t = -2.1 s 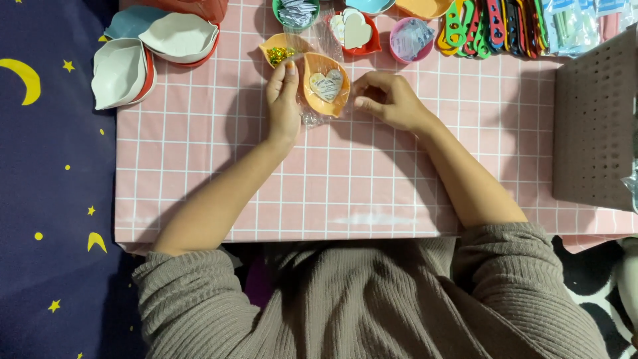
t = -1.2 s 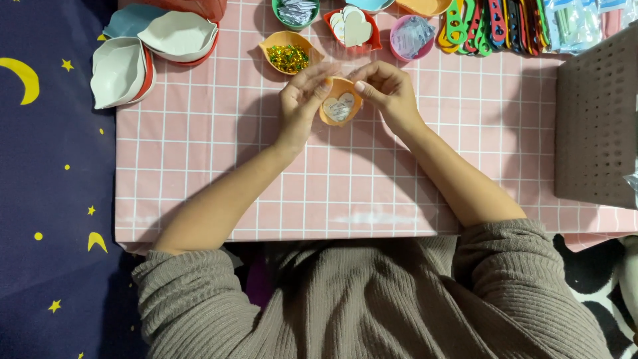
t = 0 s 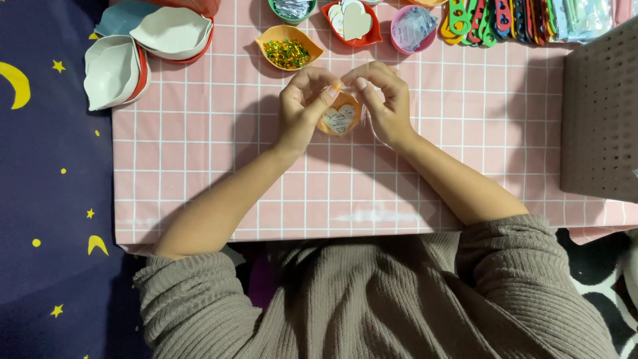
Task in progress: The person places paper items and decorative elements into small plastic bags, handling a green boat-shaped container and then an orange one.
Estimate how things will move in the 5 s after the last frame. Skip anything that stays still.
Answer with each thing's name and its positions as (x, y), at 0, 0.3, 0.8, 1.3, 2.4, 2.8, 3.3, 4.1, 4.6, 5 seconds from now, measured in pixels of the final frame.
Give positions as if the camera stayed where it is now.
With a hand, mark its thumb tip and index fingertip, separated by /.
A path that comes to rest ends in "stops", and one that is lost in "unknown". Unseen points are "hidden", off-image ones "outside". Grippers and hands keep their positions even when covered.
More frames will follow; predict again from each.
orange boat-shaped dish with paper heart in a clear plastic bag: (340, 112) (340, 116) (341, 122) (338, 121) (341, 117) (343, 117) (343, 117) (348, 117) (347, 116) (351, 100)
left hand: (336, 88)/(334, 82) (339, 88)/(340, 86) (346, 93)/(349, 94) (336, 91)/(336, 89) (332, 90)/(337, 83) (338, 91)/(341, 82) (336, 90)/(338, 87) (342, 97)/(343, 88) (344, 96)/(343, 95) (257, 31)/(266, 22)
right hand: (358, 78)/(342, 84) (357, 81)/(346, 96) (358, 92)/(346, 104) (352, 91)/(338, 90) (353, 91)/(337, 89) (355, 89)/(345, 95) (345, 94)/(340, 96) (339, 107)/(345, 105) (338, 106)/(332, 98) (349, 87)/(345, 96)

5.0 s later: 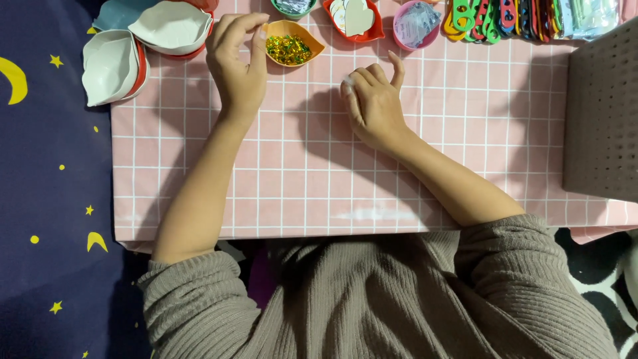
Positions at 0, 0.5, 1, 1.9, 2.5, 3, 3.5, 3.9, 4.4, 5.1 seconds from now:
orange boat-shaped dish with paper heart in a clear plastic bag: (353, 98) (354, 94) (363, 99) (368, 103) (369, 101) (368, 103) (359, 118) (354, 126) (348, 133) (350, 120)
green metallic twist tie: hidden hidden hidden hidden (292, 42) (329, 72) (348, 79) hidden hidden (363, 93)
left hand: (257, 27)/(267, 18) (257, 44)/(272, 44) (267, 61)/(282, 57) (273, 60)/(288, 53) (291, 48)/(283, 50) (318, 79)/(327, 79) (356, 104)/(356, 97) (359, 122)/(357, 123) (349, 117)/(360, 112) (340, 94)/(348, 88)
right hand: (351, 85)/(346, 94) (347, 81)/(346, 88) (340, 89)/(344, 92) (337, 91)/(344, 96) (341, 88)/(345, 93) (367, 75)/(347, 60) (339, 97)/(341, 87) (346, 113)/(344, 97) (348, 93)/(341, 102) (370, 83)/(358, 69)

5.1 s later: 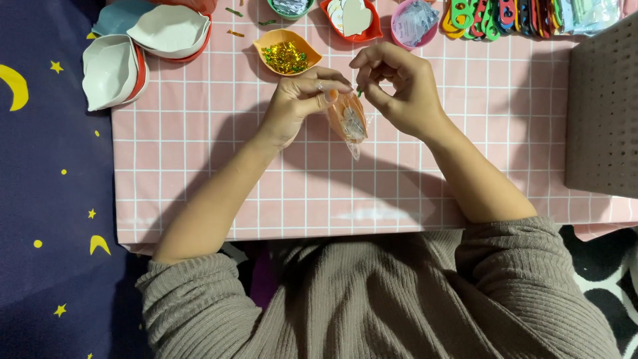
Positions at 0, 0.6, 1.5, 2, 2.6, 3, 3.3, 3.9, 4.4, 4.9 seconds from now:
orange boat-shaped dish with paper heart in a clear plastic bag: (348, 120) (351, 118) (348, 123) (343, 135) (331, 124) (334, 114) (335, 120) (338, 119) (342, 119) (341, 107)
green metallic twist tie: (360, 93) (350, 89) (336, 87) (339, 97) (336, 88) (340, 90) (335, 85) (340, 87) (345, 85) (352, 74)
left hand: (337, 94)/(345, 88) (341, 101)/(337, 92) (334, 92)/(328, 76) (341, 104)/(327, 68) (339, 97)/(322, 68) (334, 95)/(315, 83) (335, 94)/(319, 94) (336, 98)/(338, 95) (335, 98)/(341, 97) (336, 93)/(341, 75)
right hand: (366, 82)/(355, 69) (352, 81)/(363, 75) (345, 88)/(355, 74) (337, 110)/(339, 90) (340, 91)/(343, 92) (343, 88)/(345, 86) (345, 89)/(346, 85) (346, 87)/(347, 85) (347, 87)/(348, 80) (346, 86)/(346, 73)

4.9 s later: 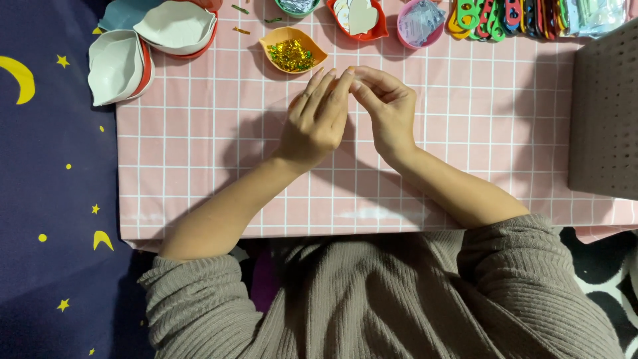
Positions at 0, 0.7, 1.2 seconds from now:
orange boat-shaped dish with paper heart in a clear plastic bag: (347, 105) (345, 89) (361, 92)
green metallic twist tie: (358, 72) (367, 57) (380, 44)
left hand: (342, 91)/(348, 73) (346, 95)/(338, 58) (336, 95)/(344, 66)
right hand: (352, 85)/(352, 72) (373, 54)/(372, 45) (377, 51)/(385, 46)

